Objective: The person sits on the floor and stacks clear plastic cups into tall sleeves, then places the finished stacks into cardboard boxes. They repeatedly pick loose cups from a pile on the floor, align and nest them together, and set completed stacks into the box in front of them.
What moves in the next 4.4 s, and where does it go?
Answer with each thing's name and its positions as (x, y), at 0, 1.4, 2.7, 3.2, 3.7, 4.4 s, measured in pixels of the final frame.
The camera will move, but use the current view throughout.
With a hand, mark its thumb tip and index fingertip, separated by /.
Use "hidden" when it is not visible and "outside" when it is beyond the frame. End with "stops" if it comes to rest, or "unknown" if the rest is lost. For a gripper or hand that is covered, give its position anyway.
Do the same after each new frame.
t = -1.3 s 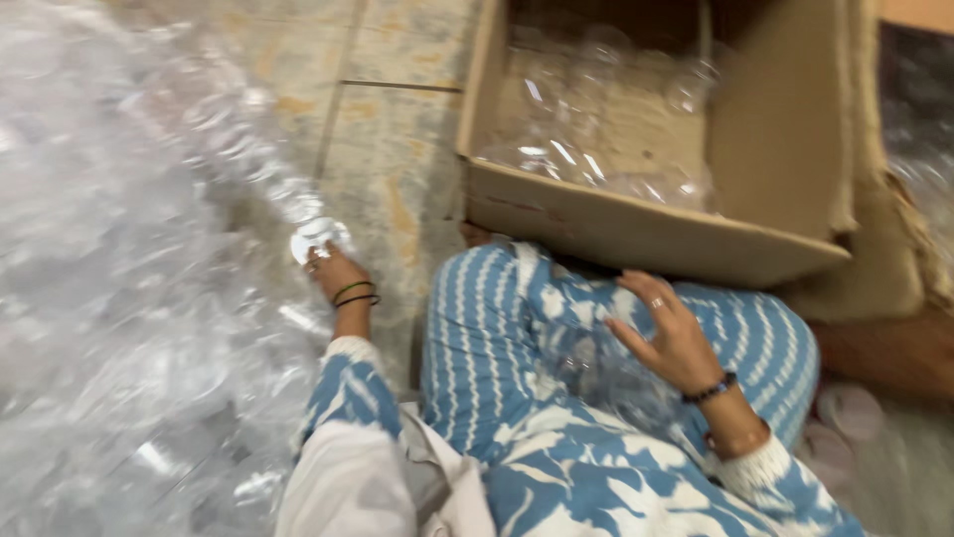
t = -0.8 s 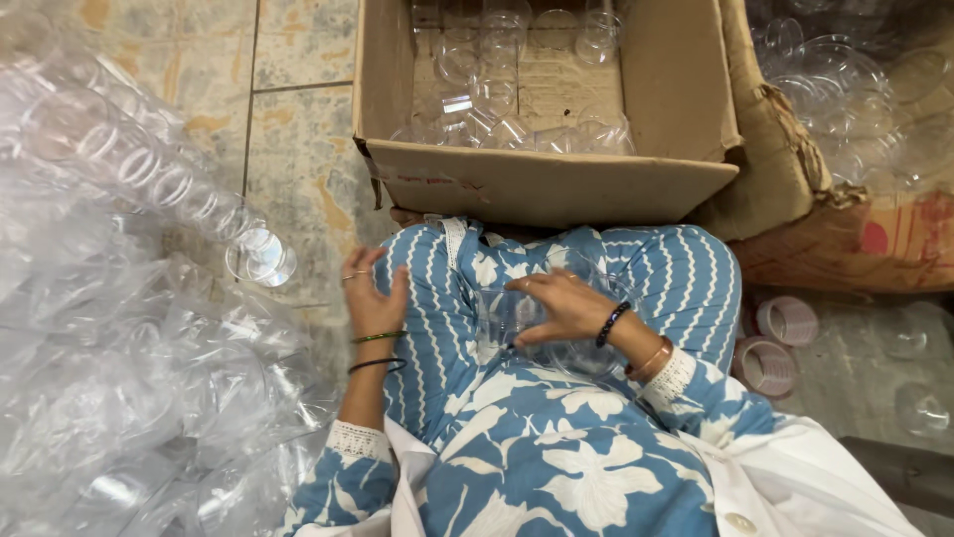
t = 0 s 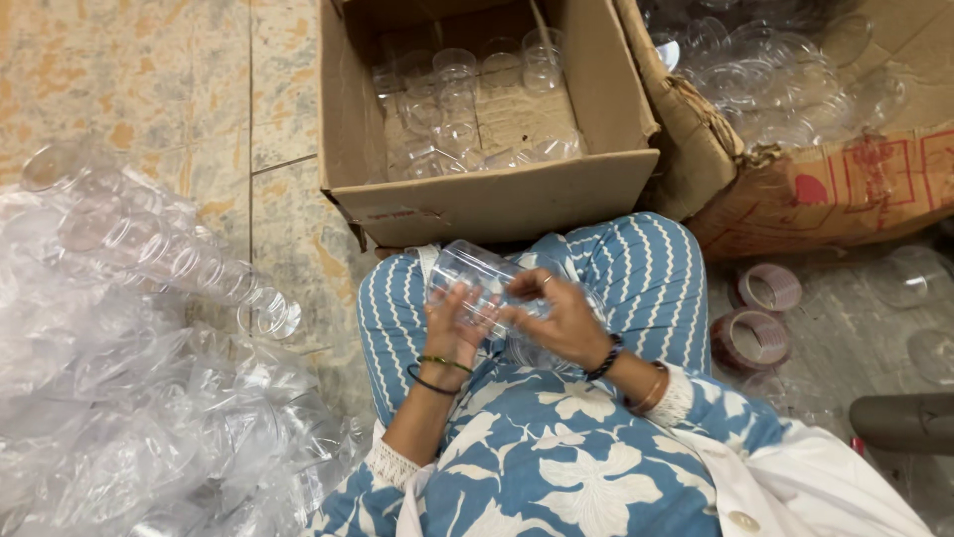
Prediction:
clear plastic cup: (471, 282) (411, 322) (496, 314) (497, 316) (468, 304) (251, 306)
clear round plastic lid: hidden (586, 283) (536, 310) (534, 310) (499, 303) (251, 303)
left hand: (454, 291)/(458, 283) (367, 309)/(411, 284) (463, 292)/(489, 269) (468, 295)/(487, 273) (490, 311)/(456, 284) (233, 296)/(269, 328)
right hand: (508, 315)/(515, 289) (580, 289)/(591, 271) (526, 360)/(523, 266) (526, 365)/(518, 270) (496, 344)/(489, 257) (553, 268)/(562, 216)

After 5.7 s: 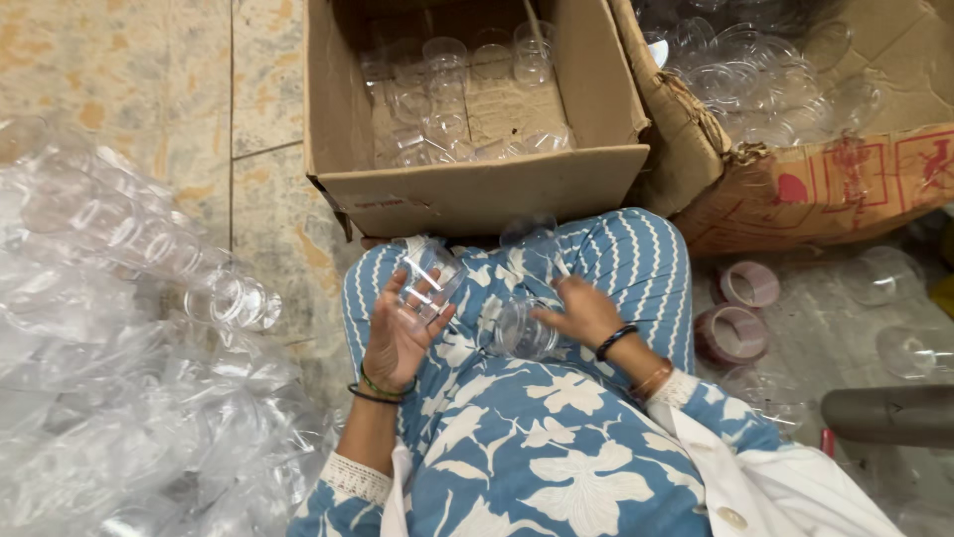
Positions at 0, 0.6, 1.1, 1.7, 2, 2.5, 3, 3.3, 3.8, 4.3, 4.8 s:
clear plastic cup: (423, 283) (497, 318) (508, 324) (508, 331) (503, 339) (506, 339) (510, 336) (499, 345) (490, 349) (431, 317) (362, 297)
clear round plastic lid: (549, 298) (515, 301) (521, 317) (526, 325) (520, 331) (518, 334) (522, 332) (512, 342) (501, 344) (450, 317) (381, 289)
left hand: (379, 305)/(405, 281) (520, 361)/(476, 270) (523, 369)/(488, 278) (517, 384)/(494, 285) (518, 393)/(494, 291) (534, 379)/(493, 292) (534, 382)/(495, 292) (513, 394)/(483, 295) (505, 394)/(476, 306) (454, 324)/(427, 278) (398, 308)/(365, 282)
right hand: (537, 314)/(557, 286) (515, 338)/(529, 295) (522, 367)/(520, 298) (525, 378)/(519, 301) (524, 381)/(519, 299) (524, 365)/(526, 308) (507, 369)/(509, 300) (513, 385)/(500, 303) (505, 376)/(494, 306) (469, 365)/(455, 291) (439, 344)/(423, 277)

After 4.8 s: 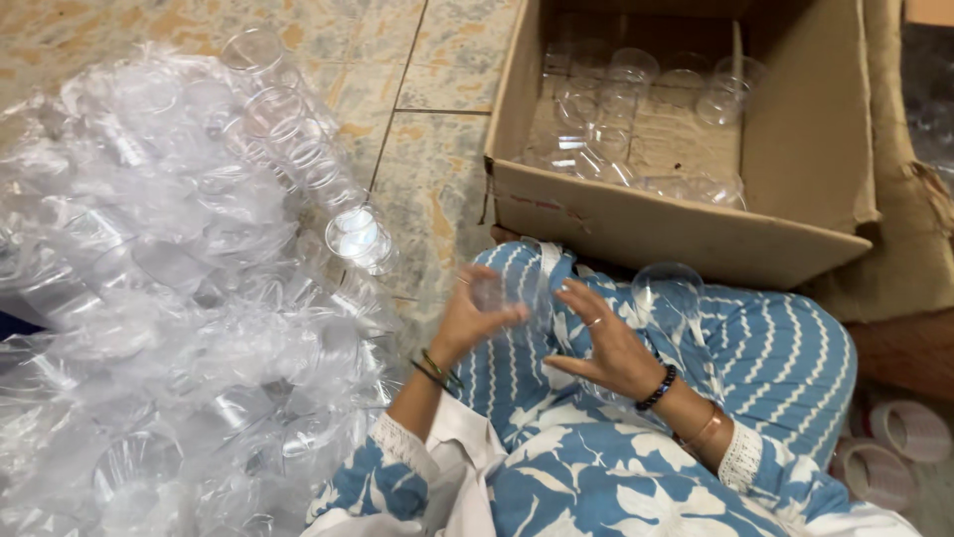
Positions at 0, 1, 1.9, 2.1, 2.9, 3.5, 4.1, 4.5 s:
clear plastic cup: (504, 294) (354, 218) (363, 218) stops
clear round plastic lid: (531, 295) (348, 208) stops
clear plastic cup: hidden (620, 366) (611, 344) (593, 320) (610, 344) (625, 344) (628, 347) (603, 324)
clear round plastic lid: (666, 291) (666, 291) (694, 344) (700, 356) (657, 344) (667, 353) (664, 354) (613, 320)
left hand: (518, 310)/(491, 272) (332, 200)/(352, 213) (596, 320)/(610, 286) (566, 288)/(585, 276) (576, 293)/(612, 294) (588, 298)/(615, 294) (596, 313)/(606, 296) (578, 317)/(568, 288)
right hand: (551, 364)/(562, 293) (617, 323)/(633, 277) (653, 335)/(652, 334) (673, 371)/(701, 350) (641, 375)/(658, 326) (627, 399)/(665, 312) (621, 395)/(644, 300) (623, 350)/(635, 289)

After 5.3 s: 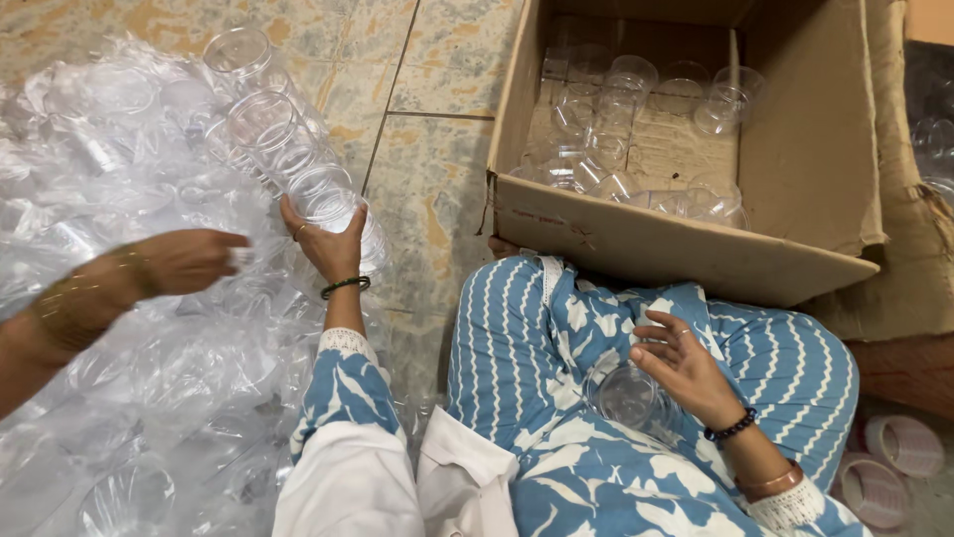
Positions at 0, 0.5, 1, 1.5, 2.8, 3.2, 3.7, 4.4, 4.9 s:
clear round plastic lid: hidden hidden (637, 381) (716, 389) (715, 391) (723, 376) (717, 378) (710, 370) (705, 365)
clear plastic cup: hidden hidden hidden (627, 107) (594, 103) (796, 166) (790, 168) (718, 236) (718, 225)
left hand: (366, 205)/(278, 194) (438, 285)/(377, 274) (553, 330)/(543, 305) (592, 204)/(586, 182) (595, 138)/(574, 110) (686, 260)/(691, 207) (735, 208)/(723, 166) (678, 244)/(670, 228) (662, 230)/(659, 207)
right hand: (637, 356)/(646, 316) (636, 357)/(649, 326) (648, 368)/(659, 358) (756, 377)/(764, 348) (730, 397)/(748, 378) (742, 377)/(763, 356) (736, 372)/(759, 354) (715, 378)/(739, 361) (723, 376)/(744, 358)

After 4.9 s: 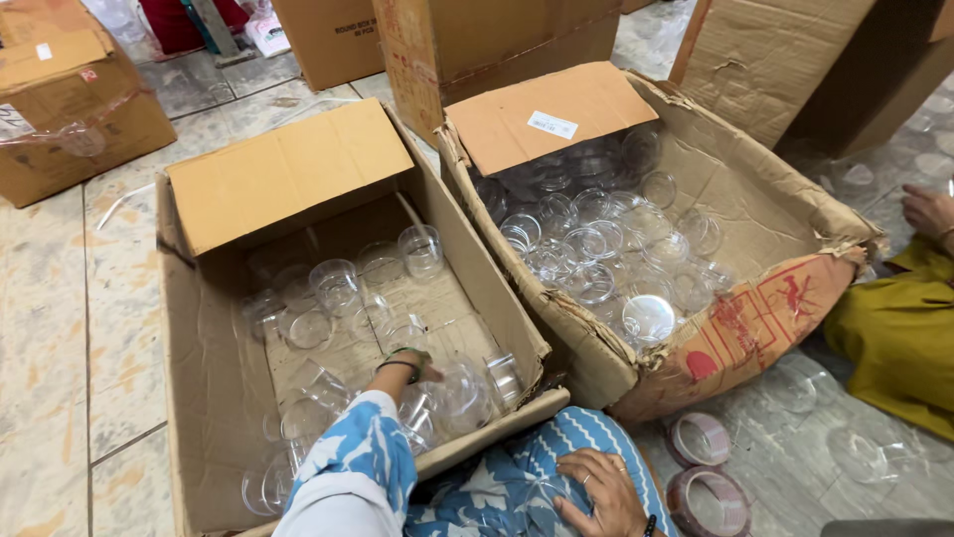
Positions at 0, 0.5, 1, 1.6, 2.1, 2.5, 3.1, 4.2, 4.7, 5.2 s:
clear round plastic lid: (540, 504) (550, 511) (550, 499) (546, 516) (551, 509) (546, 521) outside hidden hidden (591, 406)
clear plastic cup: hidden hidden (417, 424) (420, 355) (480, 510) (427, 486) outside hidden hidden (569, 415)
clear plastic cup with lid: hidden hidden hidden hidden hidden hidden hidden (197, 428) (203, 428) outside
left hand: (444, 384)/(433, 359) (430, 387)/(420, 383) (435, 404)/(426, 400) (389, 344)/(435, 330) (450, 504)/(452, 481) (405, 498)/(396, 499) outside (194, 516)/(129, 523) (247, 428)/(204, 403) outside
right hand: (558, 502)/(561, 471) (559, 501)/(562, 470) (559, 501)/(561, 470) (556, 496)/(560, 467) (559, 493)/(558, 463) outside/(544, 485) outside unknown

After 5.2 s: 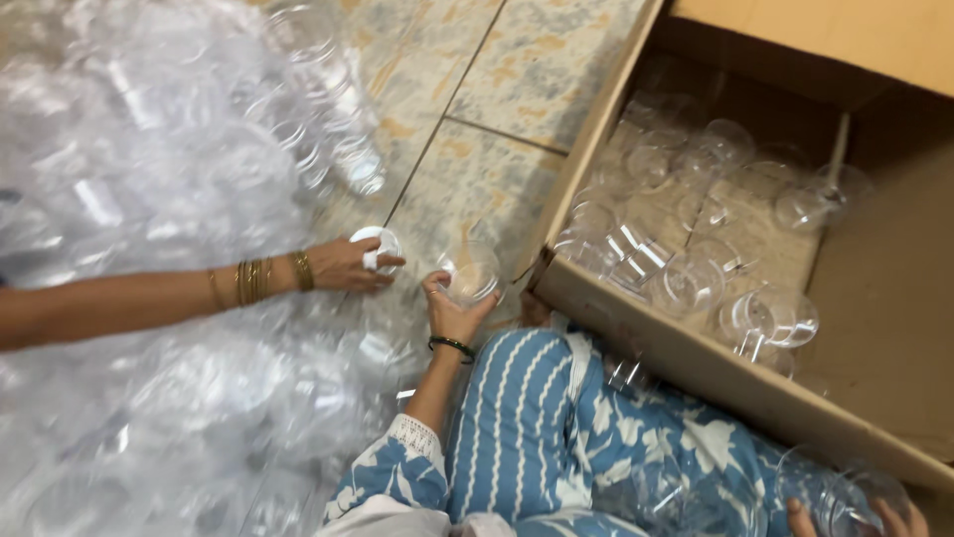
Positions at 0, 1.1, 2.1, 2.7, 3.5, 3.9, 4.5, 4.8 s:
clear round plastic lid: (857, 504) (865, 500) (848, 498) (712, 526) outside outside outside outside
clear plastic cup: (817, 480) (820, 483) (813, 485) (680, 506) outside outside outside (634, 535)
clear plastic cup with lid: (467, 273) (374, 253) stops
clear plastic cup with lid: hidden (416, 385) (358, 243) stops
left hand: (495, 291)/(444, 274) (459, 394)/(412, 342) (398, 260)/(375, 261) outside/(688, 446) outside/(688, 491) outside/(692, 496) outside/(656, 458) outside/(636, 460)
right hand: (807, 503)/(886, 498) (796, 497)/(882, 497) (785, 499)/(868, 494) outside/(732, 486) outside outside outside/(718, 524) outside/(691, 517)

